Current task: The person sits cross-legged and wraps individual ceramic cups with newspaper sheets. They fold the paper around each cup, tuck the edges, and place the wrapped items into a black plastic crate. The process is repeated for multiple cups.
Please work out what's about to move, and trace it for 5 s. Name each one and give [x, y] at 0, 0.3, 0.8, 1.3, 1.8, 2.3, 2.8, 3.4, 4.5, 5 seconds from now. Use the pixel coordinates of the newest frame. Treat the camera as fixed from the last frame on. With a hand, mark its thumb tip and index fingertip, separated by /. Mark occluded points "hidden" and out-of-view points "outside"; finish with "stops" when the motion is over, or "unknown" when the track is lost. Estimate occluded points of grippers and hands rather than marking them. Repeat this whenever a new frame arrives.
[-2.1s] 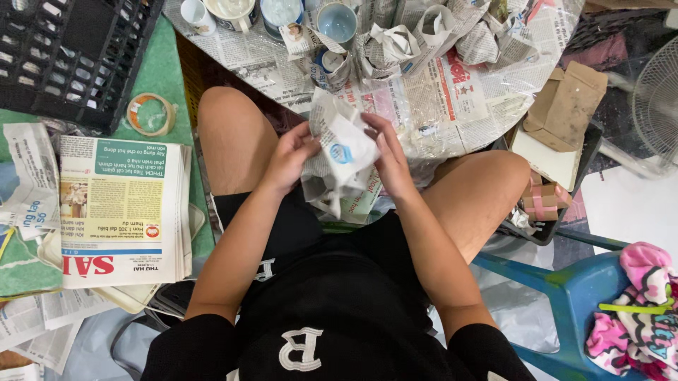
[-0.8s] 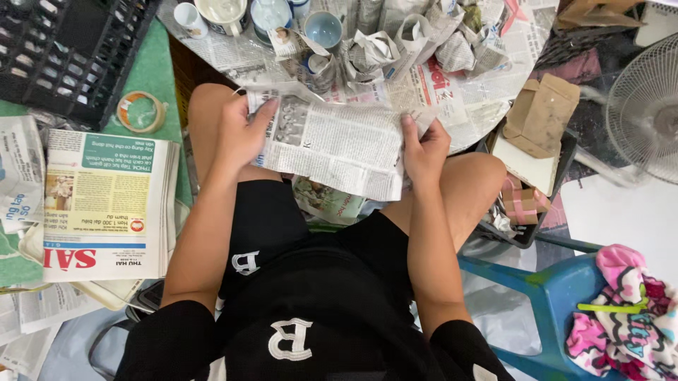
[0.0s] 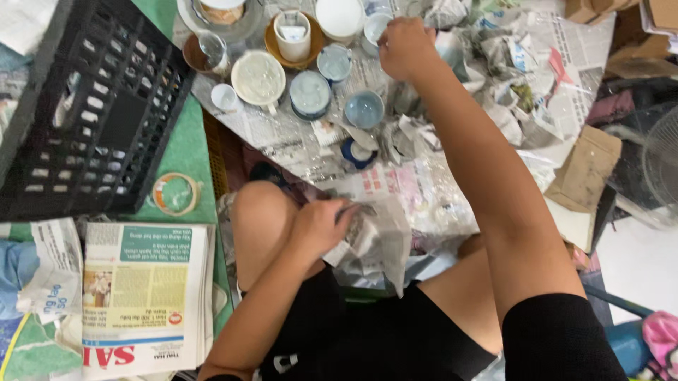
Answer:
newspaper sheet with black text and blue logo: [373, 235] [377, 230] [367, 228] [351, 223] [276, 256] [268, 270] [291, 272] [303, 261] [295, 296] [277, 307]
small white and pale blue teacup: [376, 32] [386, 26] [383, 1] [300, 286] [301, 257] [279, 283] [285, 281] [283, 296] hidden hidden
left hand: [355, 208]/[350, 205] [355, 206]/[358, 199] [355, 202]/[356, 197] [324, 210]/[323, 206] [228, 267]/[228, 256] [234, 288]/[233, 283] [255, 322]/[264, 301] [297, 314]/[274, 299] [276, 288]/[279, 271] [274, 289]/[276, 270]
right hand: [383, 51]/[382, 47] [373, 60]/[384, 51] [375, 25]/[379, 17] [306, 310]/[305, 316] [302, 286]/[291, 280] [300, 302]/[268, 306] [294, 309]/[274, 310] [328, 236]/[329, 223] [338, 291]/[320, 269] [292, 335]/[280, 299]

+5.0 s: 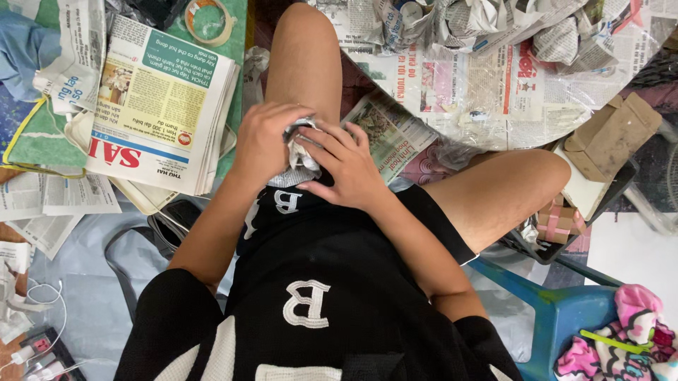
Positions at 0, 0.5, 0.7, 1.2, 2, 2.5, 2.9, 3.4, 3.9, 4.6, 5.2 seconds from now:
newspaper sheet with black text and blue logo: [300, 151] [293, 154] [294, 150] [313, 134] outside outside outside hidden hidden hidden hidden
green newspaper sheet with red headline and photo: hidden hidden hidden hidden hidden hidden hidden hidden outside outside [404, 119]
left hand: [302, 132]/[309, 110] [289, 187]/[281, 188] [297, 166]/[304, 179] [306, 172]/[316, 153] outside outside outside outside outside outside [398, 110]/[397, 84]
right hand: [305, 186]/[304, 144] [326, 181]/[315, 134] [330, 161]/[313, 133] [327, 168]/[324, 146] [437, 123]/[459, 81] [433, 115]/[449, 80] [422, 113]/[432, 81] [364, 135]/[365, 84] [263, 169]/[248, 121] [270, 158]/[260, 118] [403, 137]/[405, 133]

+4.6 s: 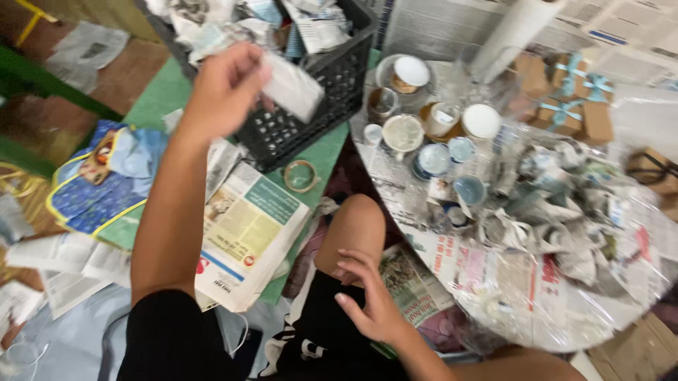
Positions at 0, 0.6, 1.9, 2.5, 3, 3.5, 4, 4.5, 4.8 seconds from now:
green newspaper sheet with red headline and photo: [288, 85] [448, 285] [449, 289] [433, 266] [445, 268] [449, 262] [449, 264] [399, 257] [378, 265]
left hand: [270, 75]/[268, 77] [450, 283]/[450, 261] [440, 303]/[441, 293] [420, 240]/[423, 242] [436, 249]/[420, 237] [435, 254]/[433, 251] [413, 232]/[405, 234] [354, 257]/[350, 261] [340, 273]/[334, 234]
right hand: [342, 295]/[343, 262] [441, 296]/[443, 293] [460, 289]/[450, 295] [453, 286]/[449, 295] [438, 293]/[443, 282] [463, 285]/[460, 281] [480, 295]/[479, 289] [445, 282]/[443, 272] [420, 277]/[427, 269]

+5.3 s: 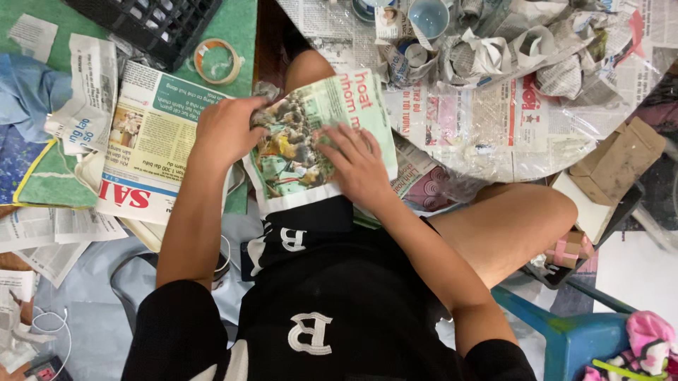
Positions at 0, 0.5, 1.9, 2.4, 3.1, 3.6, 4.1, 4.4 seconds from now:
green newspaper sheet with red headline and photo: [316, 140] [319, 129] [332, 109] [332, 123] [301, 138] [308, 141] [318, 137] [324, 131]
shallow white ceramic cup: hidden hidden hidden hidden [322, 130] [311, 139] [310, 136] [303, 137]
left hand: [266, 130]/[265, 101] [342, 130]/[334, 87] [348, 115]/[348, 81] [347, 123]/[347, 92] [276, 145]/[269, 132] [285, 148]/[286, 134] [307, 170]/[304, 151] [300, 165]/[297, 151]
right hand: [330, 170]/[322, 144] [342, 152]/[337, 130] unknown

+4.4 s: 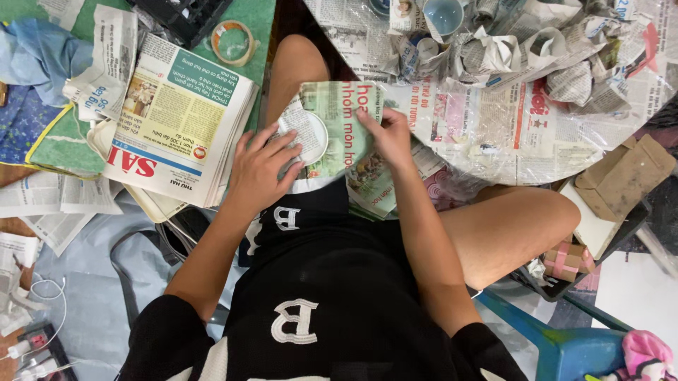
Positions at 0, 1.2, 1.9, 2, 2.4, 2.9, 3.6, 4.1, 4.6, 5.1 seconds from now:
green newspaper sheet with red headline and photo: [326, 133] [305, 156] [297, 151] [297, 150] [292, 156] [292, 143] [315, 142] [323, 129] [318, 135] [392, 120]
left hand: [300, 165]/[298, 151] [301, 148]/[303, 129] [300, 149]/[305, 124] [294, 151]/[302, 124] [260, 151]/[263, 147] [286, 159]/[288, 158] [314, 176]/[320, 151] [321, 157]/[319, 145] [305, 158]/[318, 150] [379, 136]/[380, 126]
right hand: [359, 113]/[355, 111] [324, 185]/[326, 135] [303, 176]/[300, 150] [301, 177]/[294, 149] [317, 167]/[306, 138] [304, 173]/[293, 143] [334, 177]/[328, 141] [326, 163]/[324, 149] [327, 165]/[324, 150] [398, 145]/[405, 127]

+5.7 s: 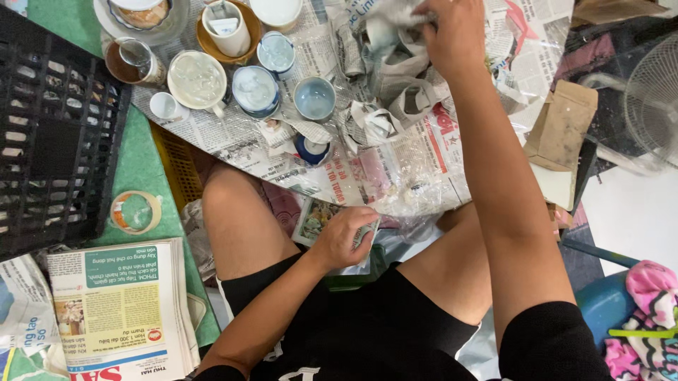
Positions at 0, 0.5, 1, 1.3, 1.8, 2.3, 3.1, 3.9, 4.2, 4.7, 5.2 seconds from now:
green newspaper sheet with red headline and photo: [400, 15] [380, 36] hidden hidden hidden hidden hidden hidden hidden hidden hidden
newspaper sheet with blue lettering: hidden hidden hidden hidden outside outside [276, 280] [313, 240] [316, 235] [313, 240] [305, 234]
left hand: [371, 233]/[372, 216] [354, 231]/[359, 212] [82, 273]/[68, 266] outside outside outside [268, 268]/[249, 249] [279, 230]/[285, 223] [286, 254]/[270, 238] [282, 233]/[285, 223] [285, 252]/[262, 247]
right hand: [425, 28]/[423, 12] [380, 51]/[375, 24] [168, 347]/[140, 303] outside outside/[99, 360] [149, 367]/[121, 339] [298, 272]/[302, 263] [340, 217]/[343, 226] [362, 198]/[347, 206] [338, 203]/[331, 213] [330, 218]/[338, 222]

